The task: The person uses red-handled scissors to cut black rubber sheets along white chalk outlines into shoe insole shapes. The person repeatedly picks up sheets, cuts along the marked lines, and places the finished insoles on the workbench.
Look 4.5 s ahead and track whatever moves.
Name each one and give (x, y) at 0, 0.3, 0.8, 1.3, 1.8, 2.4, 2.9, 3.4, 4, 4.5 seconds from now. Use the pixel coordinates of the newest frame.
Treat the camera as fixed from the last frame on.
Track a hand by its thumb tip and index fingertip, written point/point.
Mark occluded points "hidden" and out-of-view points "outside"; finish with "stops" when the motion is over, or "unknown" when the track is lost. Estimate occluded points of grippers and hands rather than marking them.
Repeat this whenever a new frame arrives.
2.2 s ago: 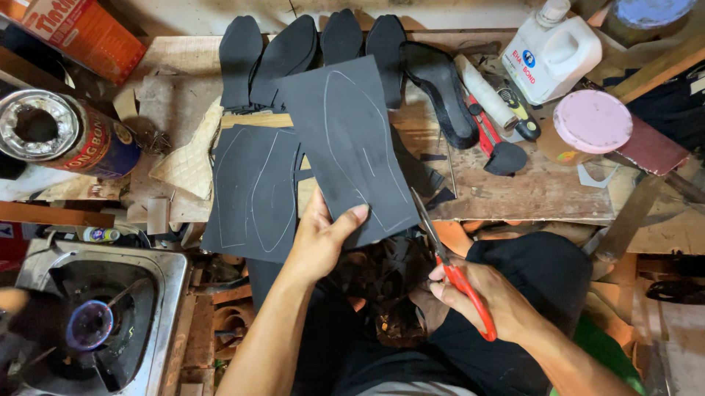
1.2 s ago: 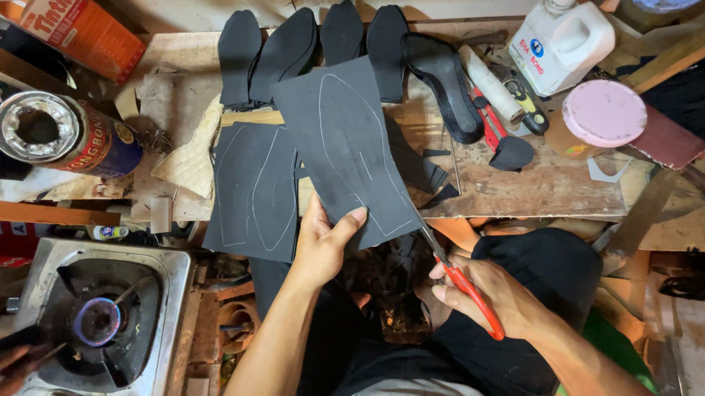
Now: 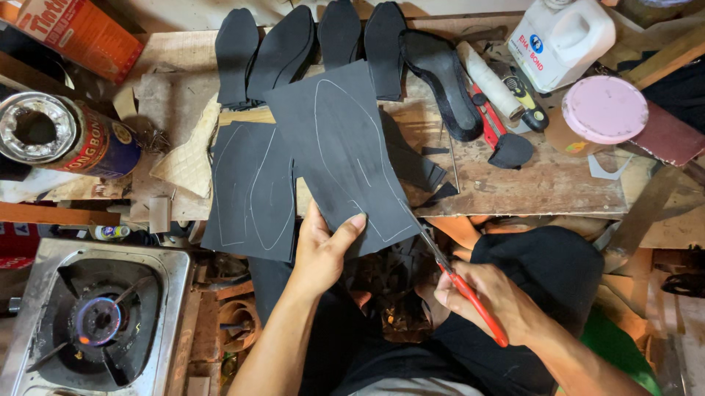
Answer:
red-handled scissors: (453, 275) (455, 278) (452, 278) (446, 271) (447, 272) (450, 277) (456, 283) (449, 288) (458, 304) (463, 316)
black rubber piece with one insole outline: (350, 161) (351, 163) (351, 166) (365, 180) (363, 192) (372, 203) (378, 211) (377, 213) (386, 228) (385, 236)
left hand: (360, 220)/(345, 181) (359, 222)/(345, 181) (363, 226)/(350, 190) (373, 238)/(360, 204) (372, 231)/(362, 196) (379, 240)/(373, 215) (387, 247)/(383, 223) (390, 249)/(385, 223) (376, 233)/(370, 212) (374, 239)/(372, 214)
right hand: (442, 299)/(452, 298) (444, 299)/(458, 300) (443, 301)/(455, 301) (439, 295)/(449, 297) (441, 299)/(451, 298) (438, 296)/(446, 298) (435, 291)/(436, 287) (426, 295)/(426, 299) (426, 283)/(428, 285) (432, 294)/(435, 304)

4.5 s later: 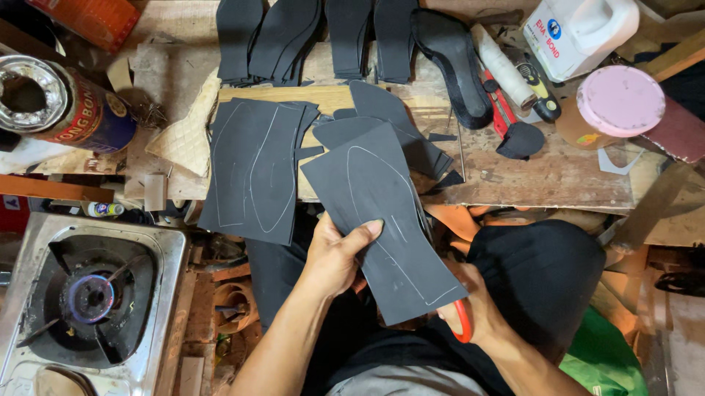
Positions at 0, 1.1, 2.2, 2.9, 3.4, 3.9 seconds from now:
red-handled scissors: (459, 306) (442, 264) (442, 260) (438, 246) (441, 243) (438, 235)
black rubber piece with one insole outline: (386, 223) (385, 233) (383, 250) (384, 256) (385, 262) (384, 268)
left hand: (375, 225)/(373, 201) (368, 214)/(362, 182) (368, 223)/(363, 185) (373, 226)/(372, 185) (374, 231)/(376, 192) (375, 236)/(382, 196)
right hand: (430, 283)/(432, 293) (434, 289)/(443, 301) (432, 283)/(447, 292) (428, 267)/(427, 267) (430, 265)/(427, 267) (431, 263)/(422, 254)

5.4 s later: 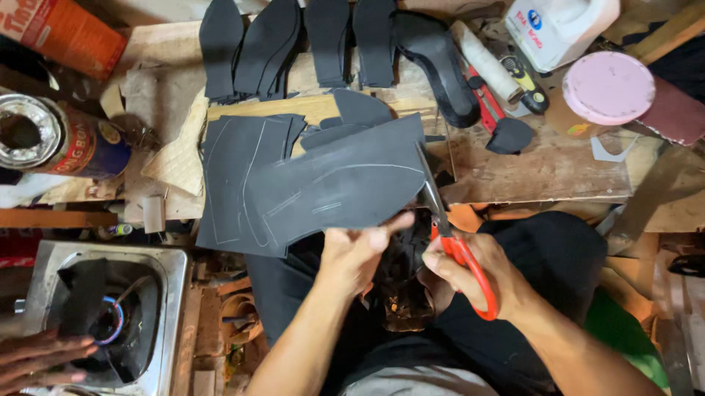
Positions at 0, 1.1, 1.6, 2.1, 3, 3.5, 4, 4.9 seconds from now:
red-handled scissors: (447, 235) (453, 251) (457, 254) (443, 252) (452, 260) (438, 252) (446, 259) (436, 254)
black rubber piece with one insole outline: (336, 192) (323, 190) (319, 193) (336, 202) (350, 193) (365, 203) (368, 207) (377, 221)
left hand: (384, 226)/(378, 187) (381, 210)/(379, 194) (380, 217)/(376, 195) (392, 234)/(393, 218) (371, 209)/(352, 172) (386, 215)/(364, 175) (388, 225)/(370, 175) (383, 217)/(367, 168)
right hand: (433, 261)/(435, 267) (449, 282)/(457, 278) (454, 280)/(471, 276) (436, 279)/(442, 272) (443, 282)/(468, 285) (428, 279)/(431, 273) (441, 285)/(463, 290) (433, 279)/(451, 278)

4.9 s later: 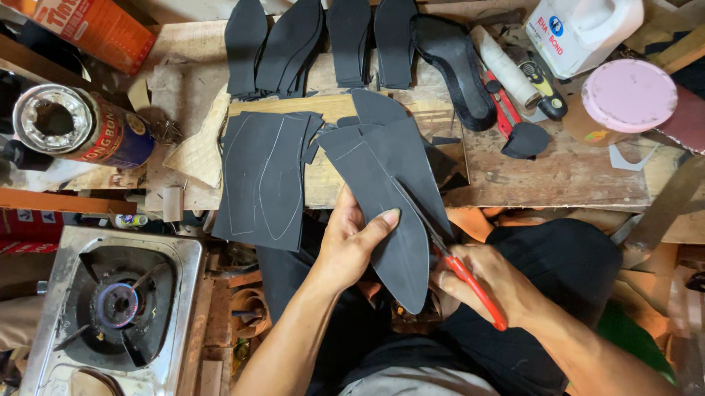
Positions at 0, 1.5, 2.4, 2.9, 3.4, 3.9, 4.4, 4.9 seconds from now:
red-handled scissors: (446, 256) (449, 270) (451, 276) (450, 283) (449, 284) (450, 286) (446, 284) (448, 261)
black rubber piece with one insole outline: (389, 220) (408, 264) (359, 273) (363, 279) (363, 279) (363, 279) (360, 285) (394, 262)
left hand: (395, 216)/(381, 168) (389, 208)/(380, 169) (380, 238)/(387, 236) (392, 252)/(393, 255) (394, 256)/(394, 257) (393, 256)/(396, 256) (386, 252)/(388, 253) (395, 258)/(398, 230)
right hand: (442, 281)/(460, 281) (444, 282)/(438, 282) (447, 302)/(454, 304) (447, 309)/(442, 297) (445, 311)/(439, 296) (445, 308)/(458, 305) (437, 304)/(456, 308) (434, 283)/(436, 295)

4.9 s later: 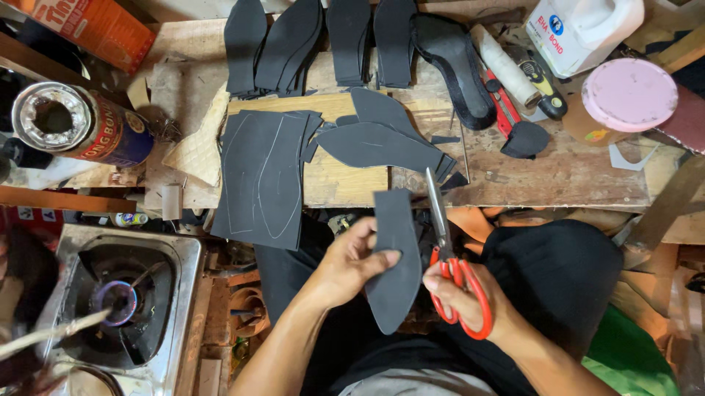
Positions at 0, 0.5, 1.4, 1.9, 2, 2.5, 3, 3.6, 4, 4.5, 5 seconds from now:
red-handled scissors: (447, 261) (437, 274) (441, 284) (445, 279) (445, 280) (439, 265) (475, 233) (449, 156) (415, 151) (409, 154) (414, 157)
black rubber piece with one insole outline: (393, 262) (389, 249) (388, 254) (403, 273) (402, 274) (390, 265) (367, 149) (381, 133) stops
left hand: (394, 257)/(397, 230) (391, 239)/(389, 198) (389, 227)/(379, 187) (402, 236)/(388, 187) (401, 236)/(386, 188) (390, 236)/(388, 222) (351, 195)/(334, 169) (345, 133)/(329, 113) (340, 133)/(330, 112) (327, 130)/(322, 117) (321, 129)/(317, 113)
right hand: (433, 283)/(435, 295) (424, 292)/(416, 283) (429, 301)/(438, 304) (421, 287)/(418, 285) (420, 289)/(419, 289) (427, 282)/(436, 289) (456, 251)/(465, 263) (448, 173)/(465, 150) (405, 171)/(420, 137) (414, 171)/(422, 148) (412, 177)/(424, 154)

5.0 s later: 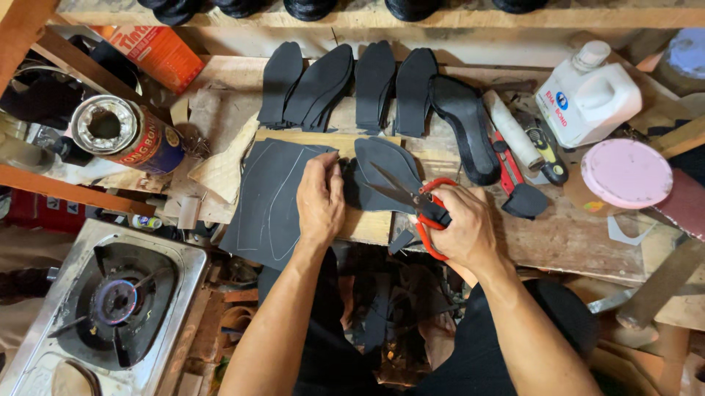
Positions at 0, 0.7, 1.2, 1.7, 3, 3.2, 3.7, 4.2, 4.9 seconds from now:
red-handled scissors: (421, 201) (430, 204) (415, 217) (440, 208) (436, 201) (441, 196) (441, 194) (481, 185) (427, 273)
black rubber sheet with two insole outlines: (270, 201) (270, 201) (270, 201) (270, 201) (251, 157) (267, 164) (375, 233) (393, 215) (312, 151)
left hand: (337, 163)/(335, 149) (328, 195)/(341, 158) (351, 174)/(339, 155) (353, 171)/(346, 156) (225, 194)/(241, 146) (226, 200)/(244, 154) (321, 216)/(324, 222) (369, 264)/(373, 221) (339, 213)/(327, 175)
right hand: (417, 220)/(430, 199) (423, 220)/(439, 195) (418, 229)/(428, 203) (426, 217)/(451, 201) (419, 210)/(445, 201) (423, 206)/(450, 204) (430, 207)/(423, 214) (444, 210)/(449, 196) (419, 302)/(423, 293)

